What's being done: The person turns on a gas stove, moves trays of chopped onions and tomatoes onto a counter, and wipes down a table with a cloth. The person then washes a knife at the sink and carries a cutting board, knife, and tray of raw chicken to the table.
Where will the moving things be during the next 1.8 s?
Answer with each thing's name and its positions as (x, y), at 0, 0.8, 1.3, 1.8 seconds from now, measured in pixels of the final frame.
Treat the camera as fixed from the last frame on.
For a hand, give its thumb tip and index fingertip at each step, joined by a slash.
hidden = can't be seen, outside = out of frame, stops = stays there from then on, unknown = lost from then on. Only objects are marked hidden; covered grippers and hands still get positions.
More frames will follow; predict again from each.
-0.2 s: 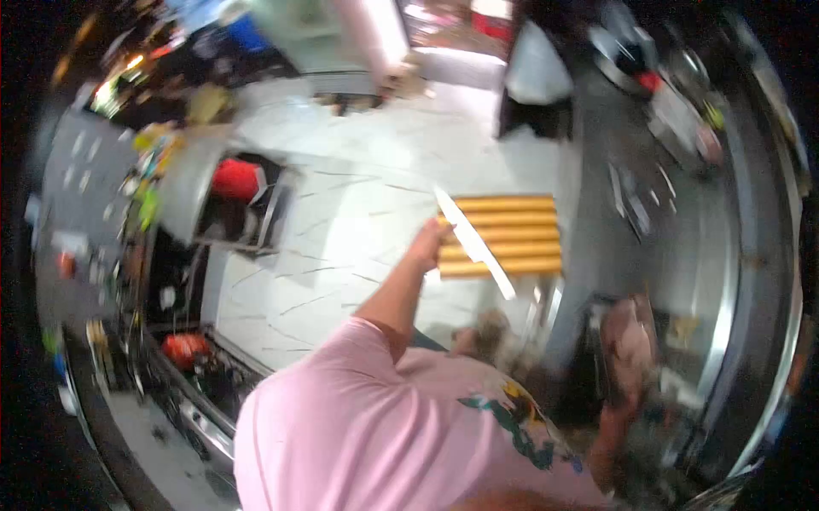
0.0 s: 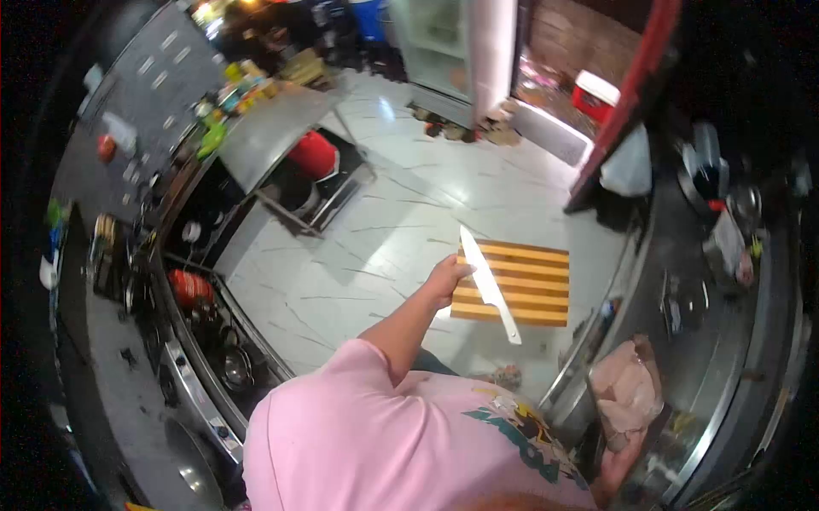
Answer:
striped wooden cutting board: (511, 282) (230, 251) (195, 255) (187, 217)
white-handled kitchen knife: (489, 285) (227, 267) (192, 271) (177, 229)
metal tray of raw chicken: (626, 392) (323, 196) (255, 161) (256, 152)
left hand: (474, 264)/(476, 258) (208, 272)/(208, 270) (178, 275)/(178, 277) (168, 223)/(170, 220)
right hand: (621, 424)/(639, 400) (346, 186)/(347, 176) (271, 149)/(273, 145) (265, 150)/(269, 148)

